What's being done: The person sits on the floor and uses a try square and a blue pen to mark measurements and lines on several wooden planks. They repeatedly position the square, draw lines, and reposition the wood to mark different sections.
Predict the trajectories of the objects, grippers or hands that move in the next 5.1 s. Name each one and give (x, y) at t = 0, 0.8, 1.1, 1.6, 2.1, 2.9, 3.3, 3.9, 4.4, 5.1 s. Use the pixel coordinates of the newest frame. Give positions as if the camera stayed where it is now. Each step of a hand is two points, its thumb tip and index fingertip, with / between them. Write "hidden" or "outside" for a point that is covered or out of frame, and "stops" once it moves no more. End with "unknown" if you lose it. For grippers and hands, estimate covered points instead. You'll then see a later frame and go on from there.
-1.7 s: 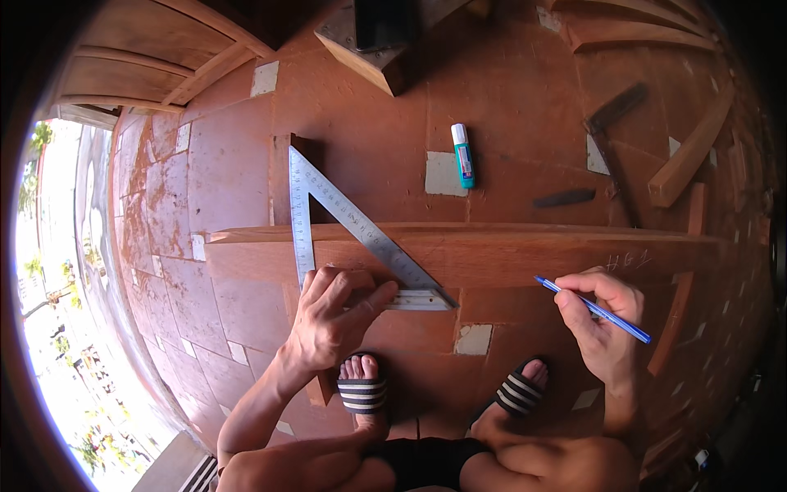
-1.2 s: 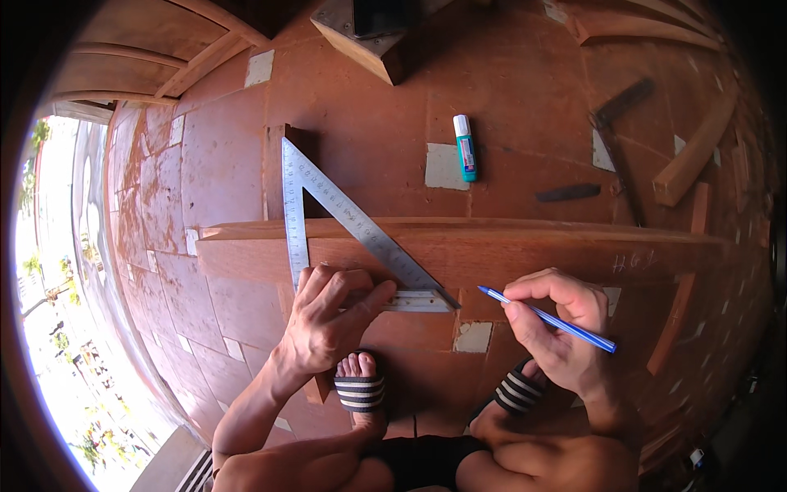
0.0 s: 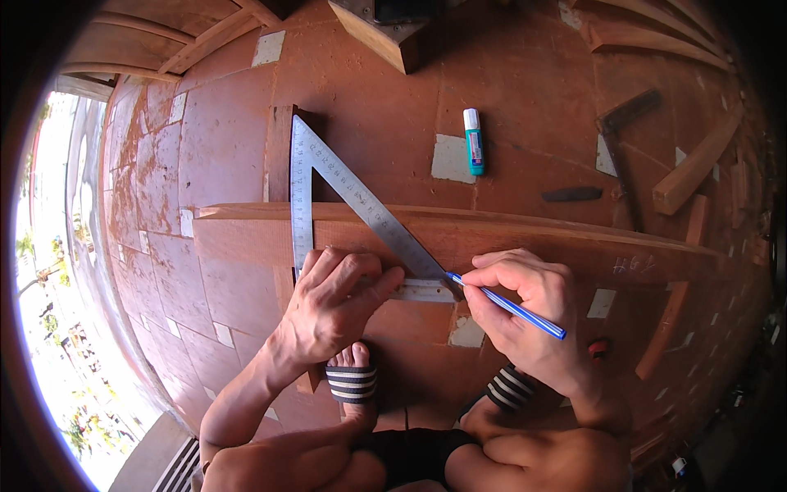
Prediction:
metal triangular try square: (354, 230) (447, 95) (565, 239) (566, 265) (579, 268) stops
blue pen: (505, 305) (595, 350) (621, 334) (640, 306) (637, 304) (640, 300) (631, 315) (660, 286) (646, 321) (635, 318)
left hand: (372, 295)/(397, 272) outside (590, 187)/(588, 177) (578, 234)/(585, 211) (584, 239)/(595, 218) (585, 241)/(598, 219) (588, 240)/(601, 220) (587, 237)/(599, 214) (592, 235)/(603, 211) (592, 237)/(605, 211)
right hand: (469, 287)/(471, 278) (582, 338)/(575, 336) (615, 321)/(608, 317) (639, 279)/(639, 274) (633, 276)/(642, 270) (634, 275)/(645, 266) (623, 288)/(636, 279) (657, 263)/(653, 257) (642, 299)/(636, 290) (631, 292)/(635, 285)

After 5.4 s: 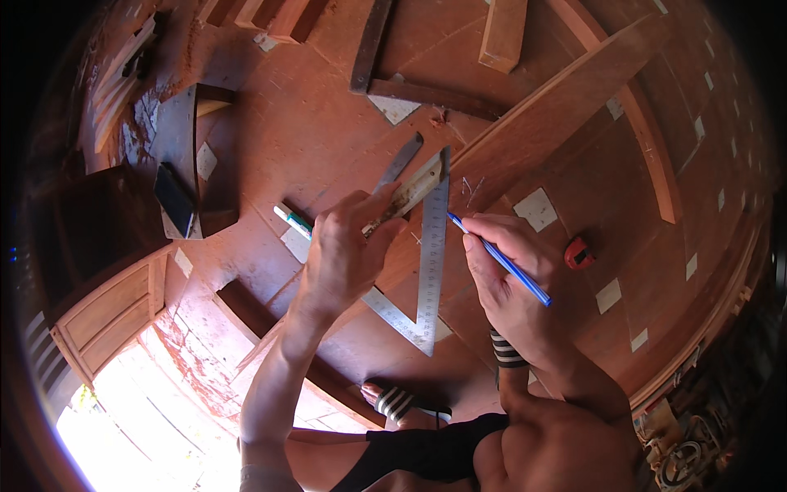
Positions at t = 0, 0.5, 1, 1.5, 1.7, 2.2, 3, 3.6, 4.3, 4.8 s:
metal triangular try square: (412, 253) (412, 254) (388, 252) (330, 278) (372, 263) (383, 251) stops
blue pen: (498, 257) (494, 265) (515, 284) (612, 208) (608, 188) (553, 176) (489, 191) (482, 195) (504, 183) (560, 144)
left hand: (398, 222)/(395, 184) (397, 221)/(396, 183) (371, 216)/(367, 188) (393, 325)/(370, 290) (434, 292)/(434, 259) (438, 290)/(444, 251) (449, 289)/(446, 249) (451, 287)/(448, 251) (444, 283)/(447, 248) (437, 288)/(443, 247)
right hand: (468, 238)/(471, 223) (466, 243)/(465, 229) (485, 270)/(482, 262) (584, 194)/(577, 184) (578, 176)/(569, 168) (514, 180)/(509, 172) (451, 202)/(451, 194) (447, 207)/(441, 197) (468, 202)/(468, 198) (517, 158)/(514, 151)

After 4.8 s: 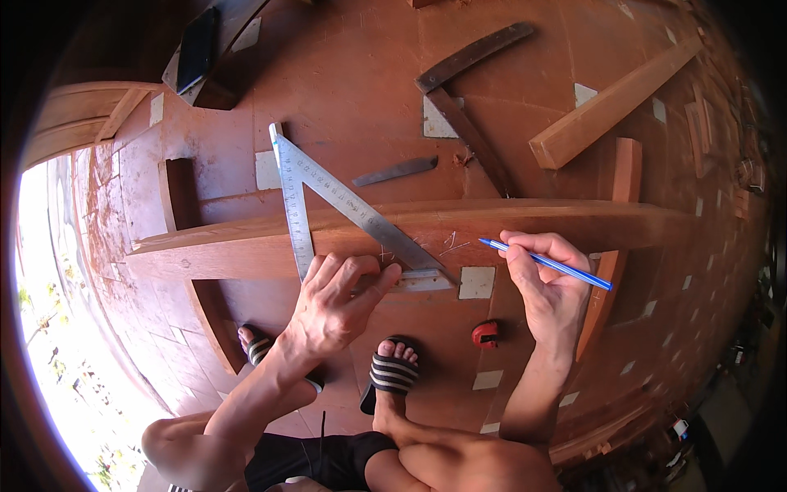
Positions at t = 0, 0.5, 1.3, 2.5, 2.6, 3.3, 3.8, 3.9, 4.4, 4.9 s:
metal triangular try square: (344, 235) (342, 231) (343, 234) (137, 178) (132, 173) (156, 134) (197, 135) (217, 134) (440, 188) (541, 224)
blue pen: (546, 263) (567, 277) (487, 274) (563, 368) (565, 378) (516, 338) (633, 168) (608, 141) (586, 112) (682, 226)
red tape measure: (486, 333) (486, 333) (486, 333) (486, 333) (486, 333) (508, 332) (622, 164) (597, 146) (579, 122) (594, 131)
left hand: (366, 294)/(396, 268) (367, 291)/(392, 269) (366, 294)/(392, 268) (156, 233)/(158, 196) (149, 225)/(150, 186) (178, 192)/(170, 147) (228, 203)/(232, 153) (250, 211)/(260, 159) (451, 292)/(500, 230) (547, 280)/(580, 262)
right hand: (508, 248)/(508, 240) (536, 258)/(537, 250) (450, 259)/(451, 252) (543, 339)/(544, 333) (548, 352)/(550, 346) (500, 325)/(529, 319) (600, 166)/(633, 147) (578, 149)/(606, 130) (566, 116)/(583, 105) (693, 205)/(661, 190)

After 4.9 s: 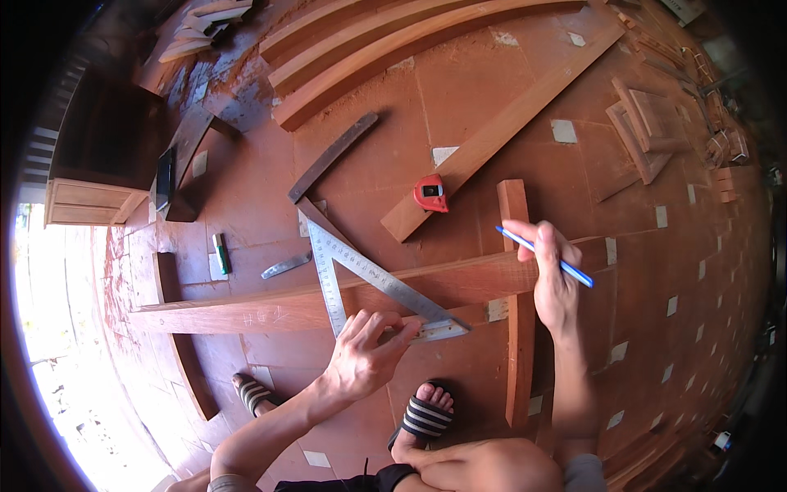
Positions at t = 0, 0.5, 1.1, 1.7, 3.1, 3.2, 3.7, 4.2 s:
blue pen: (545, 256) (512, 291) (478, 301) (474, 300) (553, 315) (542, 315) (491, 307) (529, 321)
left hand: (396, 345)/(417, 325) (400, 346)/(422, 323) (406, 352)/(426, 327) (412, 351)/(426, 321) (392, 339)/(416, 318) (393, 340)/(416, 317) (396, 341)/(418, 317) (388, 336)/(403, 311)
right hand: (543, 225)/(509, 224) (492, 280)/(488, 276) (450, 295)/(452, 287) (450, 295)/(450, 288) (521, 308)/(523, 303) (510, 310)/(512, 305) (462, 301)/(467, 300) (496, 315)/(500, 315)

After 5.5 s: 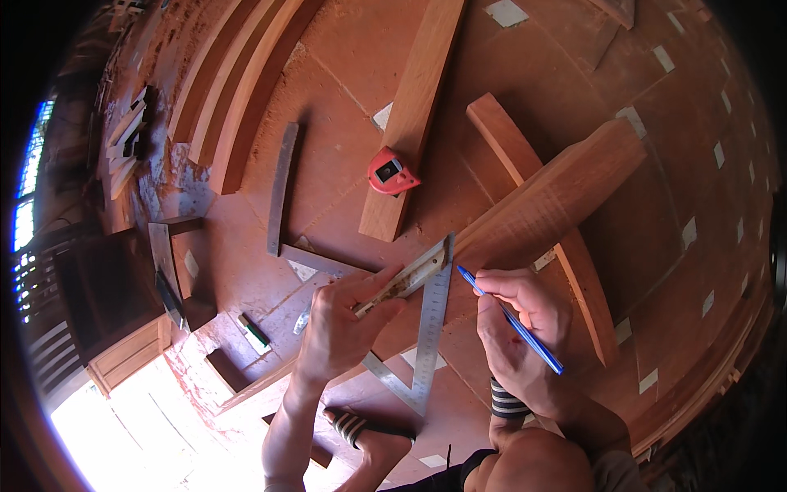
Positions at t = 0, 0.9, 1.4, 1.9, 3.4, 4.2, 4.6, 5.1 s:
metal triangular try square: (412, 322) (421, 327) (407, 319) (416, 315) (422, 315) (408, 311) (408, 365) (482, 360)
blue pen: (509, 319) (500, 340) (557, 325) (552, 332) (503, 338) (491, 378) (501, 378) (534, 360)
left hand: (397, 305)/(394, 267) (397, 308)/(396, 266) (393, 301)/(393, 270) (402, 293)/(400, 256) (406, 293)/(404, 255) (389, 286)/(387, 252) (393, 375)/(384, 365) (470, 372)/(465, 362)
right hand: (479, 302)/(482, 283) (474, 322)/(474, 302) (520, 310)/(520, 292) (517, 316)/(518, 298) (477, 322)/(477, 306) (459, 370)/(460, 347) (477, 374)/(472, 348) (506, 356)/(508, 353)

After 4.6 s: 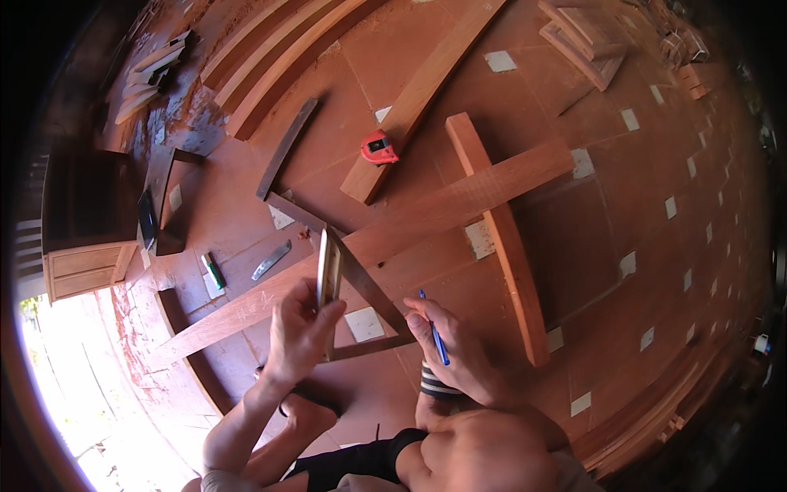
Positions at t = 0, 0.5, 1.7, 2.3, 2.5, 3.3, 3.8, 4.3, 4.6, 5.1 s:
metal triangular try square: (353, 310) (418, 332) (434, 310) (434, 310) (434, 310) (434, 310) (434, 310) (434, 310) (429, 303) (274, 411)
blue pen: (434, 330) (466, 332) (486, 224) (448, 189) (457, 176) (477, 186) (474, 183) (466, 324) (456, 328) (289, 387)
long wooden plank marked HG1: (344, 256) (344, 256) (344, 256) (287, 289) (283, 284) (287, 282) (291, 281) (267, 294) stops
left hand: (340, 304)/(333, 297) (406, 334)/(403, 327) (189, 364)/(173, 320) (206, 356)/(209, 317) (206, 352)/(199, 311) (212, 337)/(197, 308) (227, 335)/(205, 312) (215, 326)/(199, 304) (161, 318)/(154, 311) (225, 409)/(235, 375)
right hand: (414, 316)/(412, 301) (441, 321)/(443, 324) (469, 239)/(448, 210) (460, 232)/(429, 195) (460, 219)/(422, 173) (472, 229)/(450, 182) (468, 225)/(451, 178) (456, 346)/(457, 323) (453, 348)/(452, 333) (292, 402)/(294, 399)

